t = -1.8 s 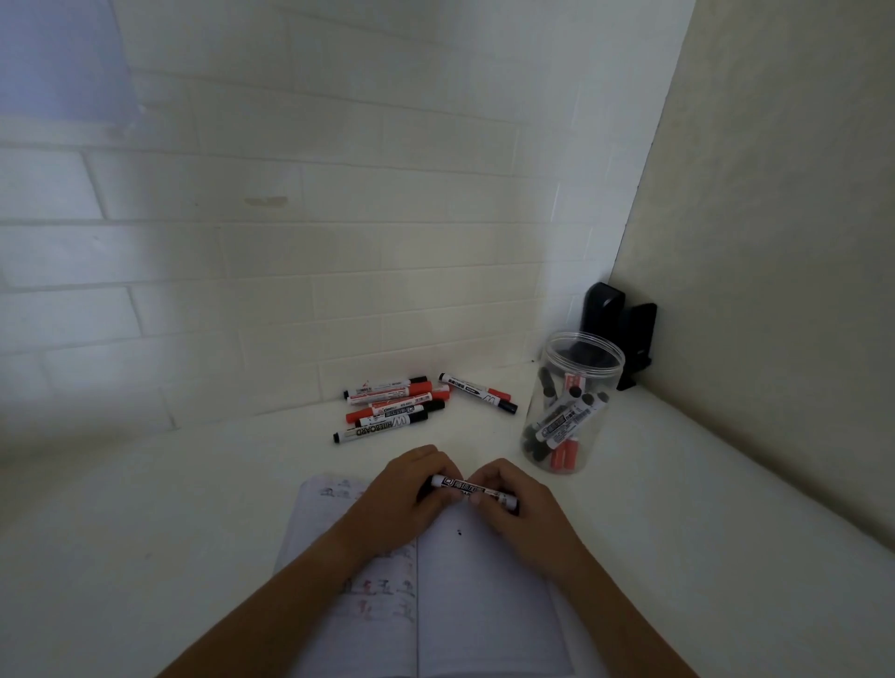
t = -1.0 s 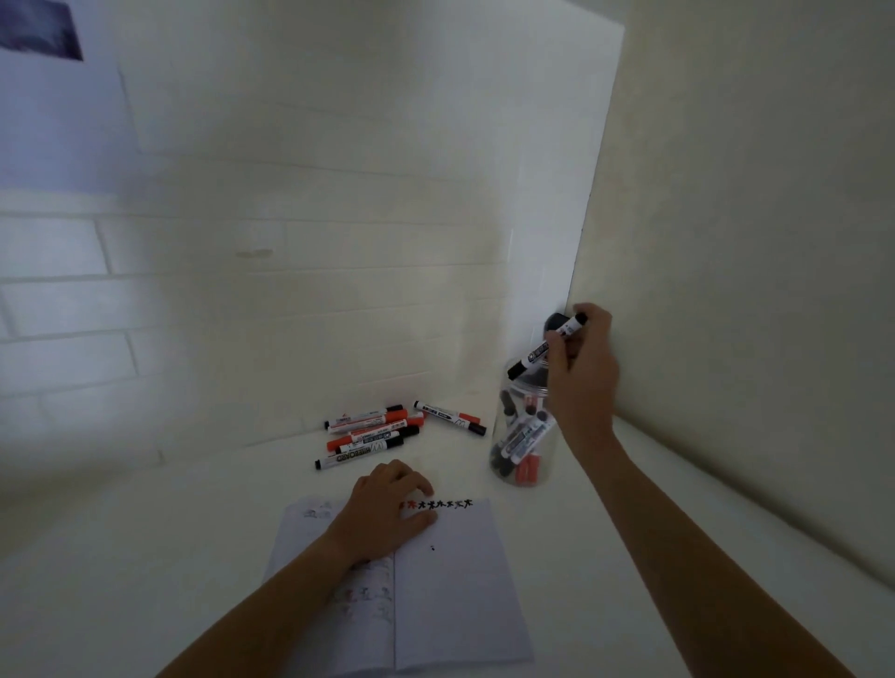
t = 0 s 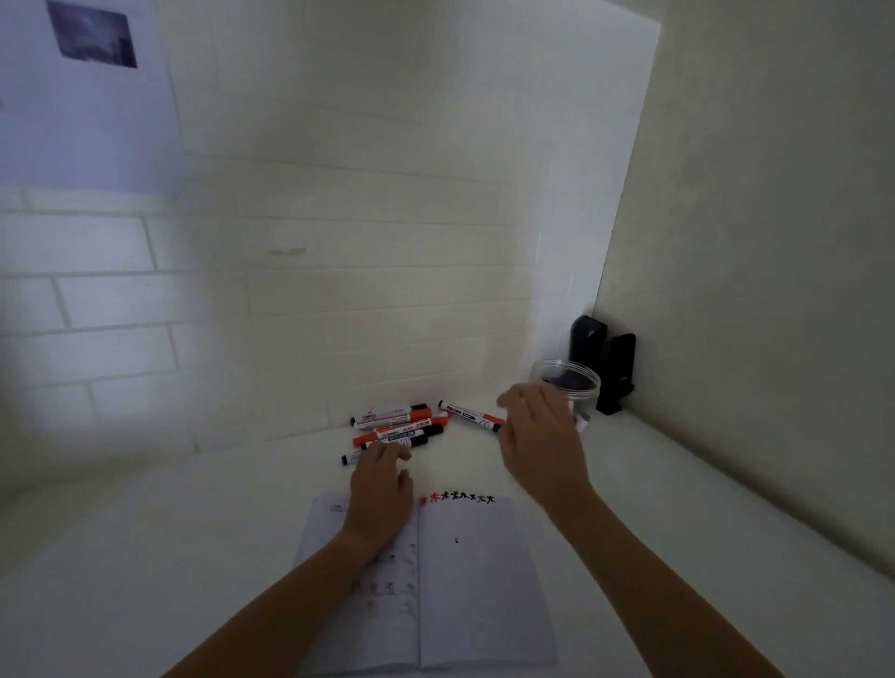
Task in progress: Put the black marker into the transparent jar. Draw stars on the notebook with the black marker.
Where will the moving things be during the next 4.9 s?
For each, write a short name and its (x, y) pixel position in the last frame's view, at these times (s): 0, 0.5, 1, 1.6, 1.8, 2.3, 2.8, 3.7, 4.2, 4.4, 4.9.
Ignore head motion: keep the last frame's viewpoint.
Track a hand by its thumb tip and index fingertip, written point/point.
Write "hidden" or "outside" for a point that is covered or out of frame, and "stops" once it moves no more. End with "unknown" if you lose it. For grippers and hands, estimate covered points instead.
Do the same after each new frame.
black-capped white marker: (387, 447) (391, 453) (428, 460) (446, 479) (453, 481) (472, 470) (461, 490) (459, 501) (475, 469) (493, 484) (522, 481)
transparent plastic jar: (564, 405) (554, 416) (542, 423) (533, 422) stops
left hand: (400, 475)/(407, 458) (361, 477)/(368, 458) (392, 467)/(407, 455) (430, 460)/(439, 448) (436, 467)/(428, 432) (437, 469)/(442, 472) (454, 491)/(449, 491) (453, 488)/(441, 507) (432, 477)/(439, 480) (435, 479)/(444, 481) (461, 525)/(468, 484)
right hand: (511, 419)/(505, 405) (524, 468)/(561, 470) (510, 469)/(567, 457) (457, 496)/(458, 484) (464, 487)/(466, 486) (490, 466)/(481, 466) (453, 498)/(456, 495) (453, 493)/(471, 516) (481, 481)/(470, 452) (494, 471)/(472, 464) (503, 477)/(486, 486)

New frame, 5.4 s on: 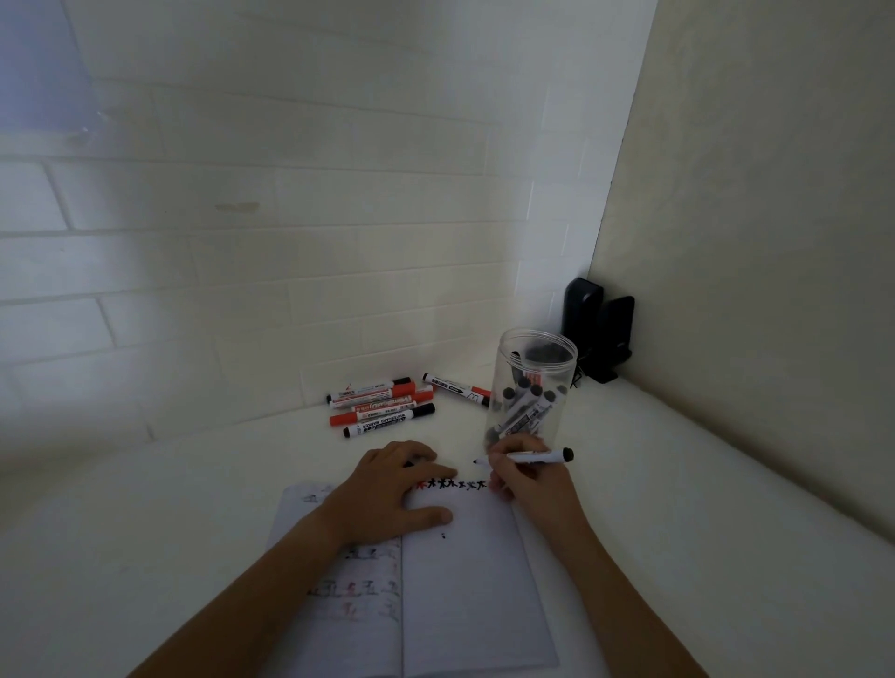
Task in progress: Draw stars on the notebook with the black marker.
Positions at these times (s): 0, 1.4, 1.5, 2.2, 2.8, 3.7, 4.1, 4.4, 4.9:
black-capped white marker: (529, 457) (539, 453) (539, 453) (539, 454) (538, 455) (494, 484) (486, 482) (485, 469) (472, 478)
left hand: (449, 510)/(456, 466) (450, 511)/(458, 468) (449, 511)/(458, 468) (448, 510)/(458, 468) (449, 510)/(455, 465) (411, 465)/(432, 455) (415, 461)/(436, 458) (415, 460)/(437, 457) (433, 479)/(440, 475)
right hand: (495, 456)/(493, 465) (506, 468)/(510, 479) (508, 471)/(513, 481) (507, 462)/(512, 481) (504, 470)/(511, 490) (468, 473)/(470, 477) (464, 473)/(465, 473) (467, 469)/(466, 461) (458, 475)/(452, 464)

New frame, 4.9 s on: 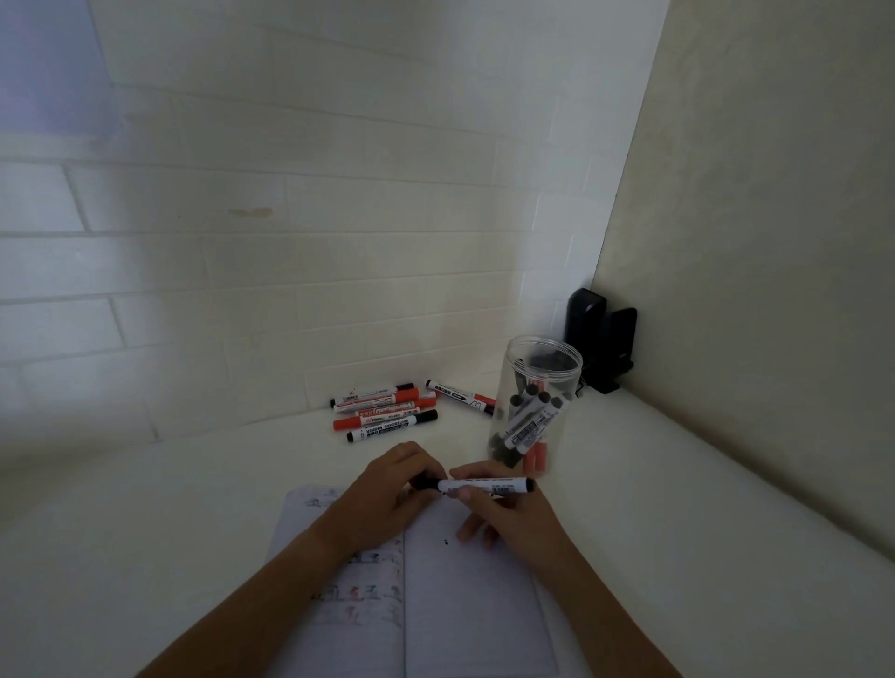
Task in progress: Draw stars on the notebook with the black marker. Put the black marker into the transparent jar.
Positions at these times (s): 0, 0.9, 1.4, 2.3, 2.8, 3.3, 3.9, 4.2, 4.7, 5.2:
black-capped white marker: (475, 485) (446, 495) (468, 464) (561, 334) hidden hidden hidden hidden hidden hidden
black-capped white marker: (392, 425) (392, 425) (392, 425) (392, 425) (392, 425) (399, 421) (411, 437) (453, 479) (456, 484) (445, 497)
left hand: (436, 486)/(444, 481) (438, 485)/(433, 489) (447, 491)/(434, 426) (444, 496)/(449, 462) (445, 490)/(446, 466) (388, 446)/(404, 429) (406, 443)/(414, 427) (457, 507)/(464, 469) (434, 478)/(433, 481) (436, 483)/(426, 496)
right hand: (461, 482)/(456, 470) (448, 503)/(446, 498) (475, 469)/(484, 467) (579, 310)/(592, 304) (523, 368)/(528, 359) (458, 503)/(453, 503) (460, 495)/(444, 468) (479, 481)/(448, 469) (460, 499)/(452, 483) (436, 502)/(439, 493)

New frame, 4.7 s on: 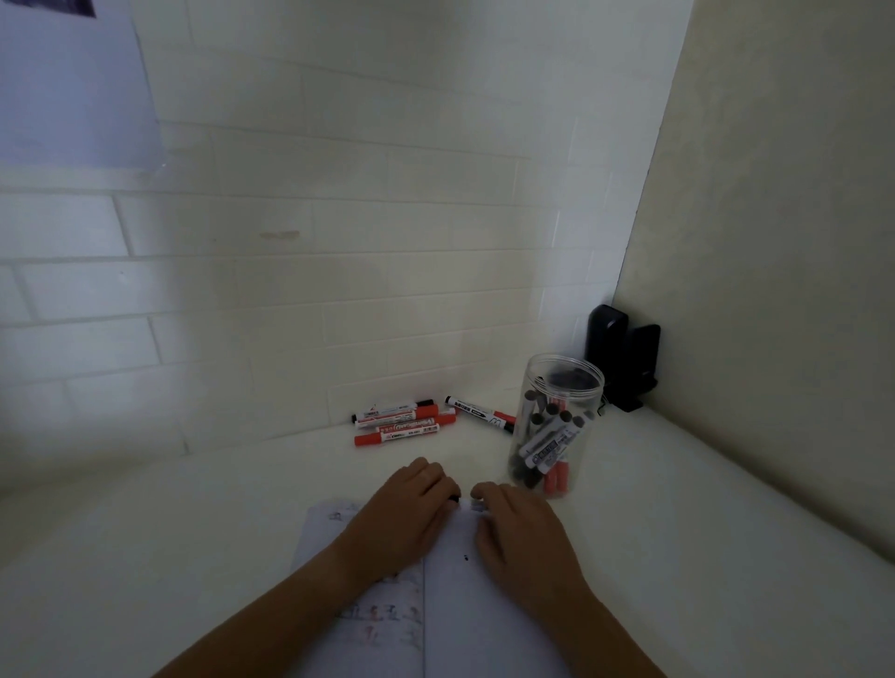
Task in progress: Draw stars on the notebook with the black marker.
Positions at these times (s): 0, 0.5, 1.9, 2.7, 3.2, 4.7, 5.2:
black-capped white marker: (477, 503) (466, 517) (518, 474) (480, 487) (482, 489) (476, 498) (477, 499)
left hand: (454, 497)/(453, 500) (457, 502)/(446, 515) (448, 550)/(454, 481) (446, 554)/(453, 488) (444, 560)/(451, 498) stops
right hand: (480, 519)/(472, 503) (457, 522)/(459, 512) (498, 471)/(497, 470) (451, 497)/(460, 505) (453, 502)/(464, 506) (450, 509)/(463, 514) (450, 508)/(462, 516)

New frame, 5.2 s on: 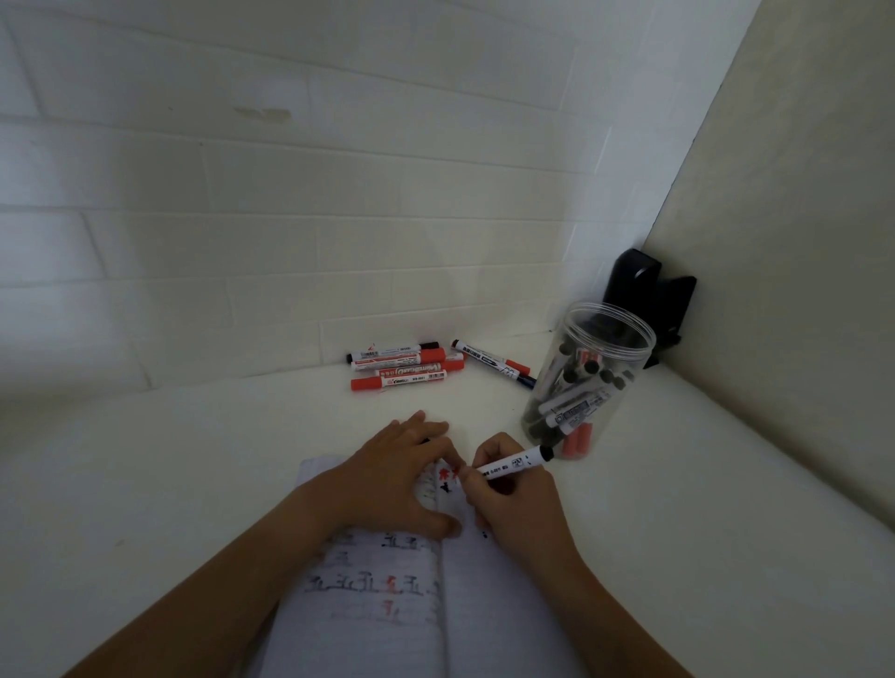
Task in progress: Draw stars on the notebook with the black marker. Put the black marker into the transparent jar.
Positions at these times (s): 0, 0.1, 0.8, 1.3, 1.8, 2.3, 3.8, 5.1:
black-capped white marker: (505, 467) (505, 469) (519, 462) (523, 458) (498, 450) (472, 451) (471, 463) hidden
left hand: (457, 528)/(463, 462) (457, 528)/(463, 462) (401, 448)/(436, 442) (429, 438)/(452, 432) (457, 444)/(465, 443) (469, 454)/(475, 437) (468, 468)/(447, 400) (474, 501)/(458, 430)
right hand: (466, 470)/(479, 479) (465, 474)/(480, 482) (474, 457)/(488, 470) (493, 440)/(493, 448) (498, 435)/(484, 443) (500, 442)/(488, 457) (474, 468)/(476, 457) (591, 316)/(590, 347)

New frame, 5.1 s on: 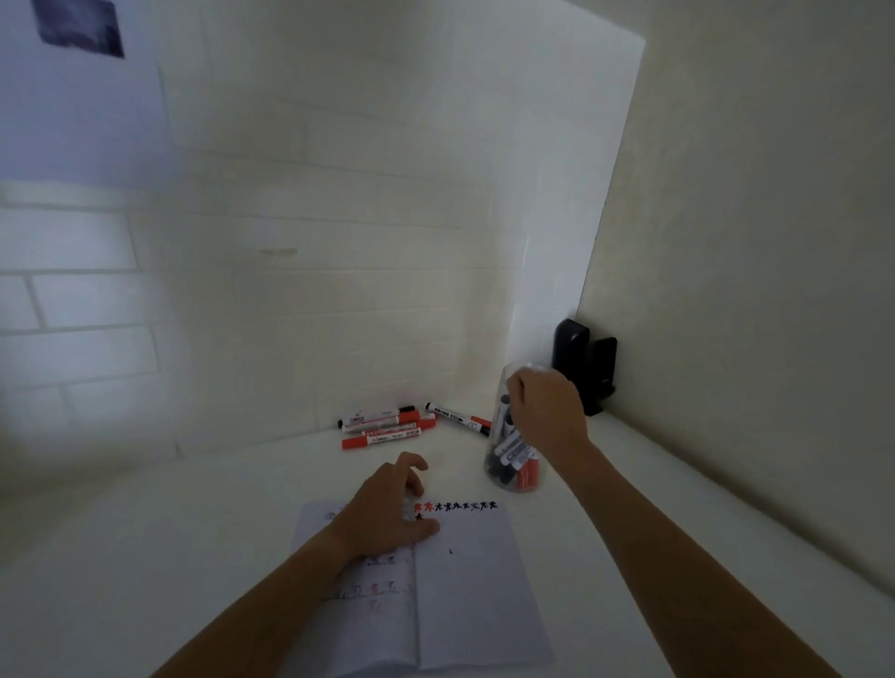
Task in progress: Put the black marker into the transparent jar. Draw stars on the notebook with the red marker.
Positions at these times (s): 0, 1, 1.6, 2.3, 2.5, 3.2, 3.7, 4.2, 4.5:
red-capped white marker: (383, 438) (386, 434) (434, 455) (439, 497) (439, 499) (468, 472) (478, 473) (486, 477) (475, 490)
left hand: (441, 524)/(427, 469) (352, 459)/(352, 437) (394, 446)/(399, 454) (429, 488)/(428, 496) (429, 488)/(427, 499) (412, 475)/(418, 468) (414, 478)/(424, 467) (436, 545)/(433, 489) (436, 546)/(435, 496)
right hand: (515, 372)/(521, 395) (461, 509)/(457, 513) (468, 501)/(461, 492) (442, 503)/(446, 496) (439, 499)/(446, 497) (466, 477)/(455, 447) (451, 467)/(452, 473) (455, 474)/(463, 483) (447, 488)/(458, 499)

